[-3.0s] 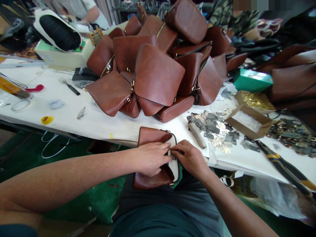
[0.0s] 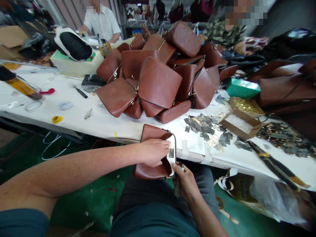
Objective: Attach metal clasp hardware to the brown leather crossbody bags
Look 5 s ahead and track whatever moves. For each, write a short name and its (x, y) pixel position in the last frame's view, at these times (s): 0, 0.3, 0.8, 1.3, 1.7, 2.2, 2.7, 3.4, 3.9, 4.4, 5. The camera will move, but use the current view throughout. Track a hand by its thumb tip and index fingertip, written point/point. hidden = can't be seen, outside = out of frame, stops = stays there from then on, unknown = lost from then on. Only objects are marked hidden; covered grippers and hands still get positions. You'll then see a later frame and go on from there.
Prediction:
brown leather bag: (153, 157) (166, 179) (191, 180) (192, 178) (192, 172) (191, 170) (191, 172) (194, 169) (197, 171) (198, 172) (194, 175)
grey cylindrical pressing tool: (178, 180) (199, 170) (191, 153) (192, 148) (193, 144) (187, 140) (188, 141) (190, 146) (189, 146) (191, 147) (202, 122)
small metal backing plate: (171, 153) (179, 154) (179, 159) (177, 155) (174, 152) (175, 152) (174, 151) (174, 151) (174, 153) stops
left hand: (163, 162)/(169, 154) (174, 170)/(170, 160) (174, 163)/(172, 157) (181, 166)/(178, 172) (178, 156)/(176, 161) (178, 156)/(176, 162) (178, 154)/(177, 161) (182, 154)/(182, 157) (190, 164)/(183, 156) (189, 163)/(182, 157) (188, 165)/(181, 162)
right hand: (173, 163)/(174, 165) (187, 162)/(186, 159) (194, 162)/(189, 162) unknown

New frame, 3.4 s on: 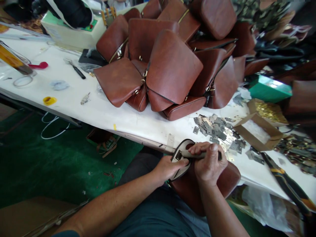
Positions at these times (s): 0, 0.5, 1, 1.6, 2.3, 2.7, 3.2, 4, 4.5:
brown leather bag: (200, 181) (203, 182) (203, 184) (200, 188) (184, 209) (184, 194) (182, 198) (178, 194) (179, 197)
grey cylindrical pressing tool: (200, 155) (200, 156) (203, 157) (222, 129) (201, 143) stops
small metal backing plate: (179, 155) (179, 158) (179, 157) (181, 160) (186, 186) (195, 176) hidden hidden hidden
white tape strip: hidden hidden hidden hidden (240, 205) (246, 211) outside (247, 232) (252, 234)
left hand: (189, 161)/(187, 163) (196, 173)/(188, 162) (195, 172)/(187, 162) (195, 177)/(186, 169) (181, 192)/(177, 187) (190, 178)/(195, 169) (191, 185)/(197, 175) (192, 180)/(193, 174) (197, 185)/(189, 176)
right hand: (212, 146)/(202, 153) (210, 149)/(200, 156) (211, 153)/(202, 160) (220, 126)/(214, 135) (256, 194)/(246, 192) (253, 196)/(244, 194) (201, 182)/(202, 190) (197, 181)/(196, 187) (200, 184)/(196, 187)

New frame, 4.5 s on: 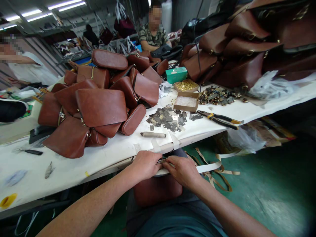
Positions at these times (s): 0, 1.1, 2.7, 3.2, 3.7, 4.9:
brown leather bag: (147, 90) (147, 90) (147, 90) (146, 83) (157, 81) (132, 143)
white tape strip: (207, 168) (207, 161) hidden hidden hidden (203, 148)
left hand: (163, 165)/(159, 163) (159, 169)/(155, 173) unknown
right hand: (165, 163)/(167, 167) (201, 136)/(203, 146) (158, 91)/(158, 89) (143, 101)/(142, 87) (163, 78)/(163, 81) (221, 97)/(222, 91)

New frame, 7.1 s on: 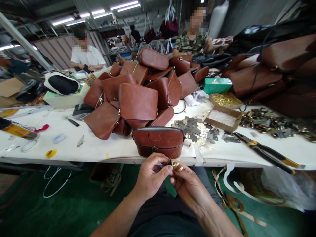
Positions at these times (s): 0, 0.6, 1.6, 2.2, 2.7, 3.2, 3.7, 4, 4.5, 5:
brown leather bag: (158, 142) (158, 142) (158, 142) (159, 142) (159, 142) (160, 141) (159, 141) (158, 141) (157, 143) (151, 156)
gold metal clasp: (176, 167) (170, 166) (157, 179) (157, 142) (156, 141) (157, 140) (156, 141) (155, 141) (154, 144) (151, 149)
left hand: (172, 167)/(171, 165) (173, 171)/(169, 168) (158, 172)/(160, 174) (148, 138)/(151, 129) (147, 137)/(150, 136) (147, 139)/(154, 138) (146, 142)/(154, 142) (147, 143)/(149, 143) (150, 144)/(153, 142) (148, 147)/(152, 145)
right hand: (173, 167)/(171, 162) (173, 173)/(171, 168) (160, 183)/(157, 186) (158, 145)/(159, 147) (156, 143)/(159, 146) (156, 143)/(158, 147) (155, 144)/(158, 150) (154, 143)/(158, 149) (156, 144)/(158, 138) (156, 144)/(158, 147)

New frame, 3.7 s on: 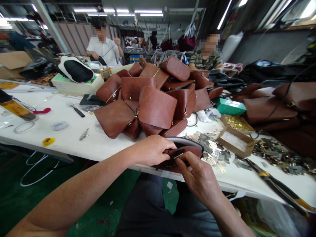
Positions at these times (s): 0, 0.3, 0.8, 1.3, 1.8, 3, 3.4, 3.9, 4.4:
brown leather bag: (177, 155) (176, 155) (175, 157) (169, 171) (167, 210) (163, 208) (163, 211) (163, 218) (165, 225)
gold metal clasp: (178, 157) (177, 156) (177, 160) (178, 167) (174, 193) (170, 197) (170, 198) (170, 199) (173, 207)
left hand: (169, 156)/(176, 158) (169, 157)/(170, 157) (172, 159)/(174, 157) (176, 165)/(179, 163) (174, 196)/(173, 188) (170, 198)/(174, 194) (168, 199)/(174, 194) (167, 200)/(169, 191) (172, 210)/(172, 203)
right hand: (178, 160)/(179, 167) (177, 159)/(179, 165) (181, 161)/(183, 154) (184, 163)/(185, 166) (183, 187)/(181, 181) (173, 192)/(172, 203) (173, 193)/(171, 206) (176, 197)/(179, 188) (180, 200)/(175, 198)

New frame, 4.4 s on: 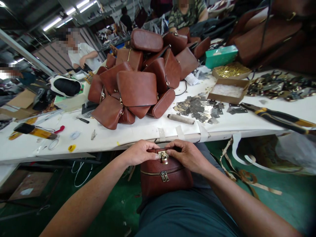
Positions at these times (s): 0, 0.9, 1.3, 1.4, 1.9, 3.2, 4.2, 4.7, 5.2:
brown leather bag: (165, 173) (157, 163) (146, 157) (144, 159) (154, 164) (159, 150) (157, 151) stops
gold metal clasp: (163, 157) (160, 161) (154, 159) hidden hidden hidden hidden hidden hidden
small metal backing plate: hidden hidden hidden hidden hidden hidden (216, 120) (172, 138) (170, 141)
left hand: (161, 158)/(164, 156) (157, 159)/(161, 162) (148, 163)/(151, 160) (146, 166)/(150, 161) (178, 196)/(173, 175) (167, 150)/(168, 146) (165, 157)/(170, 141) (164, 155)/(169, 141) (163, 154)/(168, 140)
right hand: (168, 151)/(165, 151) (168, 159)/(164, 160) (160, 157)/(162, 158) (154, 160)/(156, 161) (165, 157)/(162, 153) (176, 139)/(177, 143) (214, 120)/(217, 121) (174, 134)/(176, 133) (169, 139)/(171, 139)

